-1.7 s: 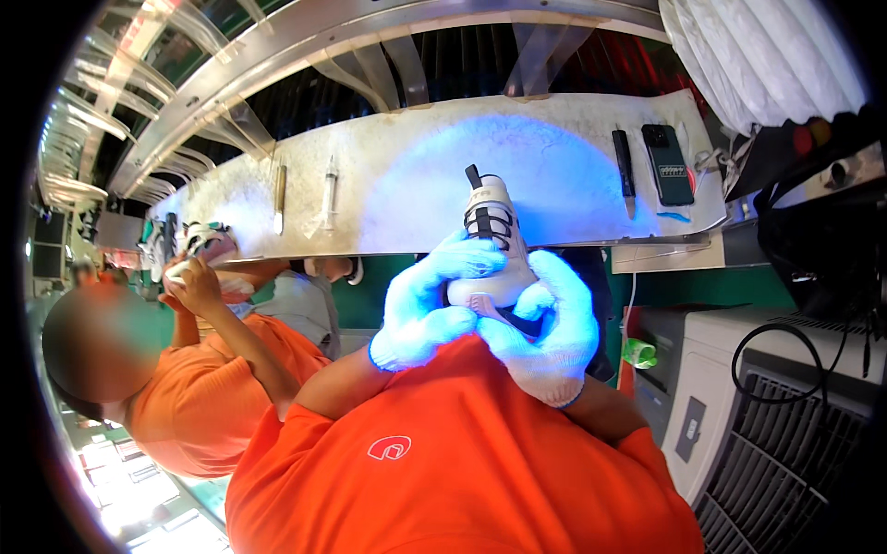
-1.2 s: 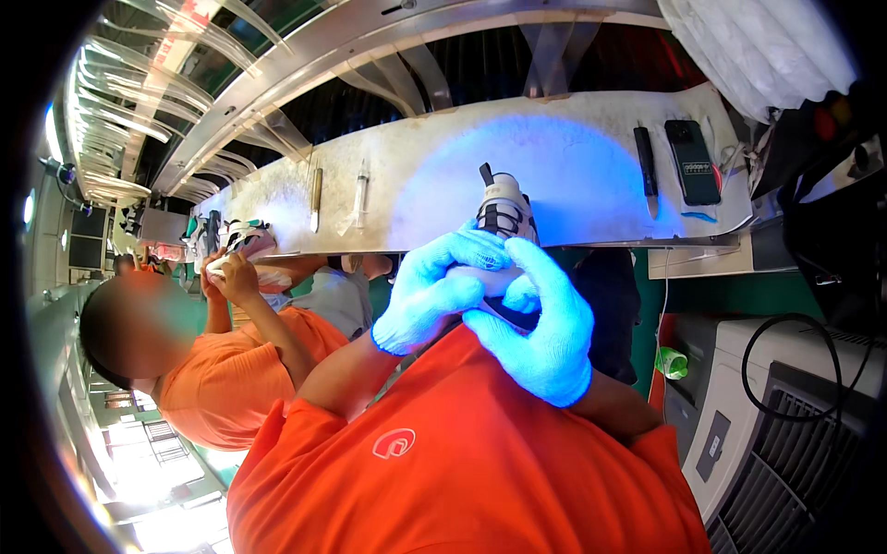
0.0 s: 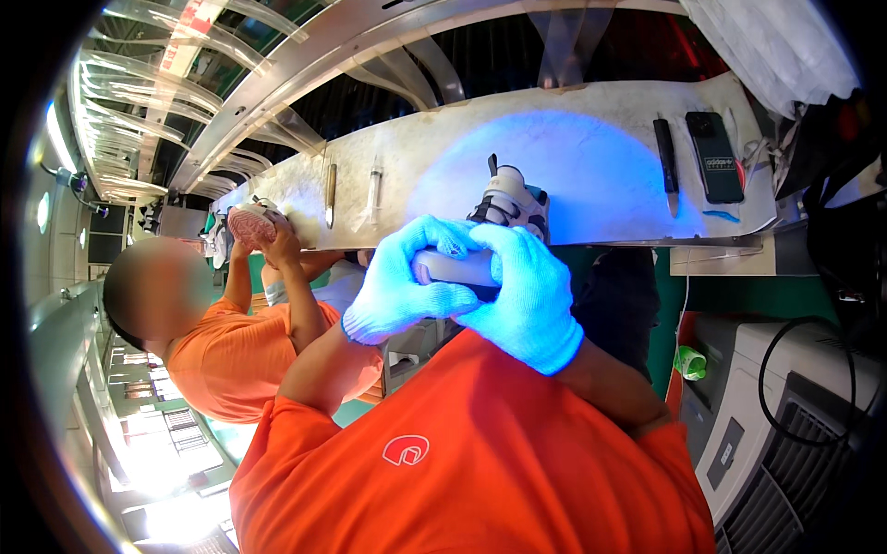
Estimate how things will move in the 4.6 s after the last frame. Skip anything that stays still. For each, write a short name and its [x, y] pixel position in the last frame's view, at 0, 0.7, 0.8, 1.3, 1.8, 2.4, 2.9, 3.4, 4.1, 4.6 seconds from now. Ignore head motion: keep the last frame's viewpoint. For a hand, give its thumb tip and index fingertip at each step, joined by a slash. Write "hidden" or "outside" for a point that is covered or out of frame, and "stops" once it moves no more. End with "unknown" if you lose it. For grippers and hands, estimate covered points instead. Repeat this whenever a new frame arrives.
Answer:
white and black sneaker with pink sole: [492, 233] [487, 242] [489, 239] [480, 228] [486, 222] [476, 218] [468, 207] [464, 218] [477, 235] [464, 232]
left hand: [465, 301]/[458, 252] [456, 283]/[445, 240] [454, 283]/[443, 242] [459, 278]/[446, 230] [459, 267]/[443, 219] [451, 270]/[441, 217] [447, 251]/[427, 198] [450, 260]/[441, 200] [440, 282]/[450, 222] [427, 285]/[440, 213]
right hand: [447, 300]/[470, 235] [473, 304]/[509, 279] [474, 297]/[508, 274] [463, 278]/[492, 234] [466, 280]/[496, 216] [471, 270]/[497, 205] [446, 255]/[461, 198] [460, 259]/[485, 197] [476, 280]/[513, 223] [473, 278]/[500, 216]

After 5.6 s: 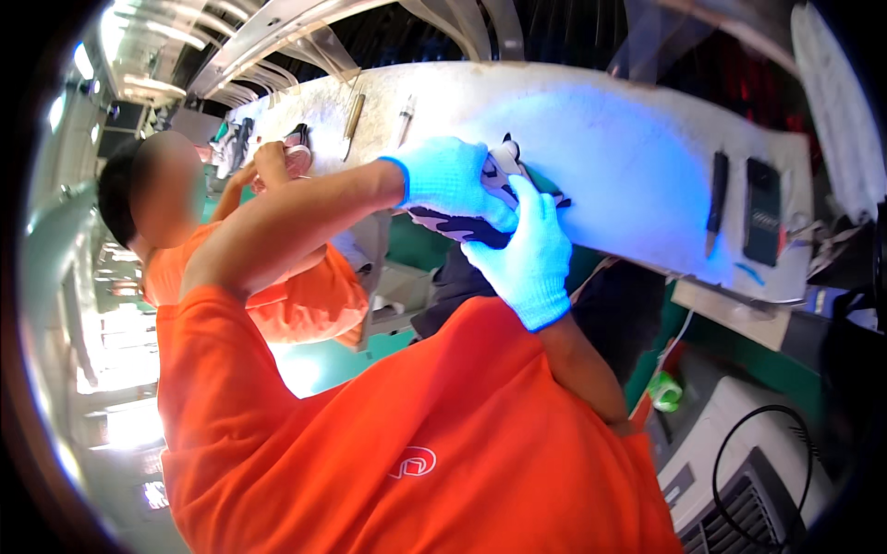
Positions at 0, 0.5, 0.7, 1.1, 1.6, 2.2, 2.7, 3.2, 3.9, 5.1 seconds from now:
white and black sneaker with pink sole: [492, 194] [547, 211] [589, 201] [603, 245] [483, 241] [527, 233] [558, 262] [551, 257] [535, 255] [577, 202]
left hand: [505, 232]/[474, 179] [523, 234]/[521, 149] [528, 260]/[529, 213] [564, 297]/[552, 261] [488, 323]/[466, 277] [493, 336]/[498, 314] [559, 366]/[543, 313] [544, 356]/[553, 310] [522, 332]/[507, 282] [606, 288]/[617, 244]
right hand: [472, 246]/[516, 183] [554, 258]/[599, 207] [574, 253]/[600, 202] [585, 299]/[665, 231] [437, 288]/[462, 227] [478, 366]/[511, 262] [529, 379]/[560, 312] [542, 358]/[559, 324] [496, 326]/[531, 268] [589, 292]/[622, 243]

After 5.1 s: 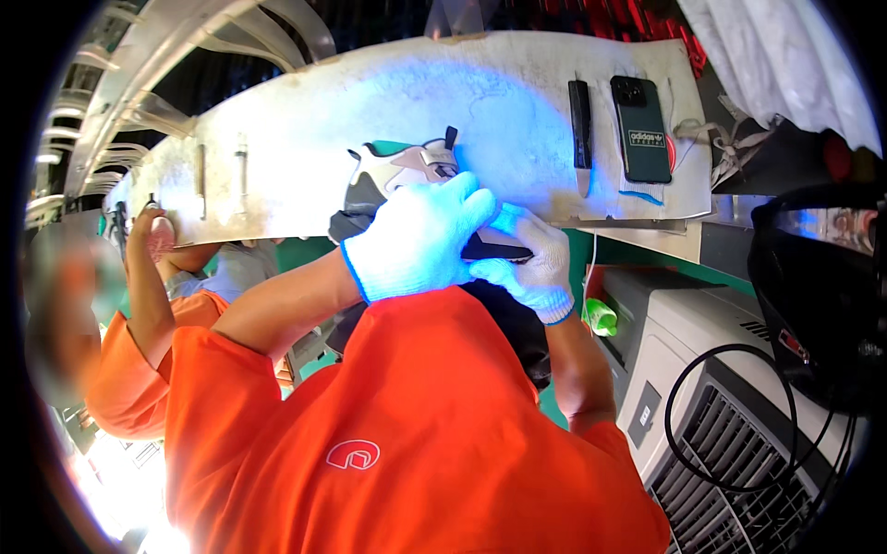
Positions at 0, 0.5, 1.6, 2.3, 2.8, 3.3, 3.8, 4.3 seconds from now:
white and black sneaker with pink sole: [423, 187] [427, 204] [413, 184] [437, 173] [437, 123] [459, 115] [462, 160] [447, 157]
left hand: [481, 265]/[478, 217] [440, 248]/[435, 217] [458, 253]/[457, 211] [360, 183]/[377, 125] [390, 176]/[378, 103] [416, 162]/[396, 83] [404, 211]/[401, 118] [383, 207]/[385, 109]
right hand: [465, 274]/[486, 211] [471, 256]/[488, 196] [448, 230]/[467, 181] [533, 112]/[504, 129] [531, 98]/[502, 55] [542, 156]/[509, 26] [499, 273]/[506, 61] [442, 234]/[470, 100]

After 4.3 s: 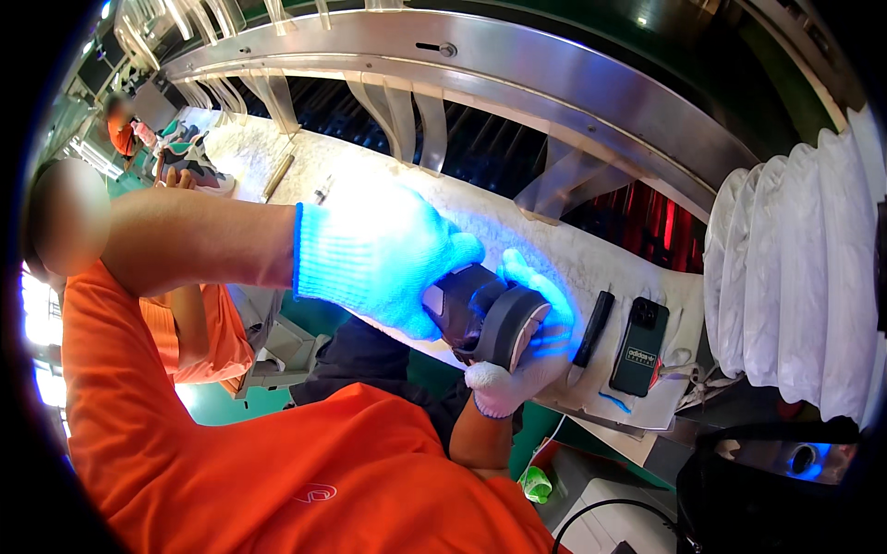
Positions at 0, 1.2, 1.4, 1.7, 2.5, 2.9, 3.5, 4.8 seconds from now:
white and black sneaker with pink sole: [485, 319] [530, 339] [521, 340] [495, 336] [485, 339] [511, 343] [521, 334] [461, 382]
left hand: [422, 331]/[460, 257] [475, 336]/[502, 299] [471, 338]/[502, 298] [458, 339]/[469, 298] [445, 361]/[472, 298] [490, 339]/[481, 319] [494, 324]/[506, 296] [435, 444]/[455, 410]
right hand: [454, 371]/[522, 281] [566, 391]/[608, 279] [549, 392]/[602, 277] [518, 382]/[553, 295] [491, 395]/[536, 306] [533, 380]/[553, 303] [593, 339]/[625, 278] [497, 434]/[509, 386]

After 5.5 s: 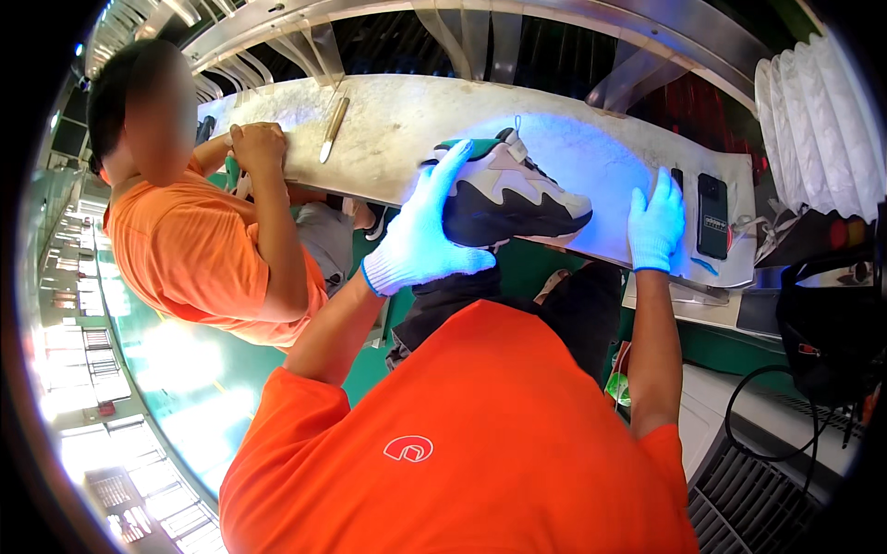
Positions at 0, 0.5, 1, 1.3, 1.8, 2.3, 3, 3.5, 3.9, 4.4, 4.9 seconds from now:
white and black sneaker with pink sole: [510, 194] [516, 184] [511, 177] [499, 182] [501, 196] [484, 193] [495, 176] [575, 174] [541, 187] [561, 188] [557, 189]
black-handled knife: [676, 194] [618, 194] [569, 173] [546, 173] [551, 194] [515, 165] [590, 141] [621, 204] [626, 185] [628, 193] [622, 197]
left hand: [484, 263]/[461, 147] [486, 243]/[479, 135] [502, 242]/[486, 127] [505, 244]/[491, 142] [505, 256]/[489, 171] [504, 250]/[486, 168] [470, 214]/[455, 157] [568, 201]/[581, 142] [476, 206]/[496, 159] [549, 229]/[579, 137] [549, 234]/[582, 141]
right hand: [638, 194]/[663, 172] [623, 160]/[616, 162] [624, 122]/[584, 132] [626, 131]/[587, 137] [618, 130]/[583, 146] [533, 90]/[532, 115] [569, 99]/[580, 112] [618, 159]/[611, 166] [591, 160]/[592, 160] [604, 153]/[602, 153] [691, 159]/[651, 158]

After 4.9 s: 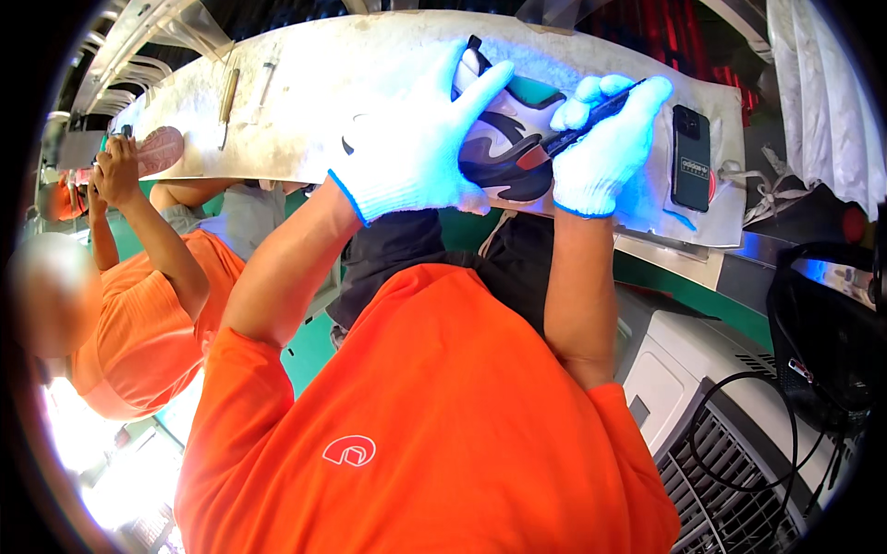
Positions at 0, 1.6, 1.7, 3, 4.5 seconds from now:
white and black sneaker with pink sole: [478, 132] [473, 144] [474, 146] [483, 161] [470, 127]
black-handled knife: [571, 134] hidden hidden [559, 202] [576, 128]
left hand: [475, 189]/[507, 66] [489, 201]/[527, 127] [489, 203]/[526, 130] [496, 211]/[476, 92] [510, 160]/[493, 53]
right hand: [668, 87]/[611, 84] [502, 203]/[562, 117] [500, 203]/[556, 120] [591, 146]/[564, 159] [604, 99]/[622, 74]

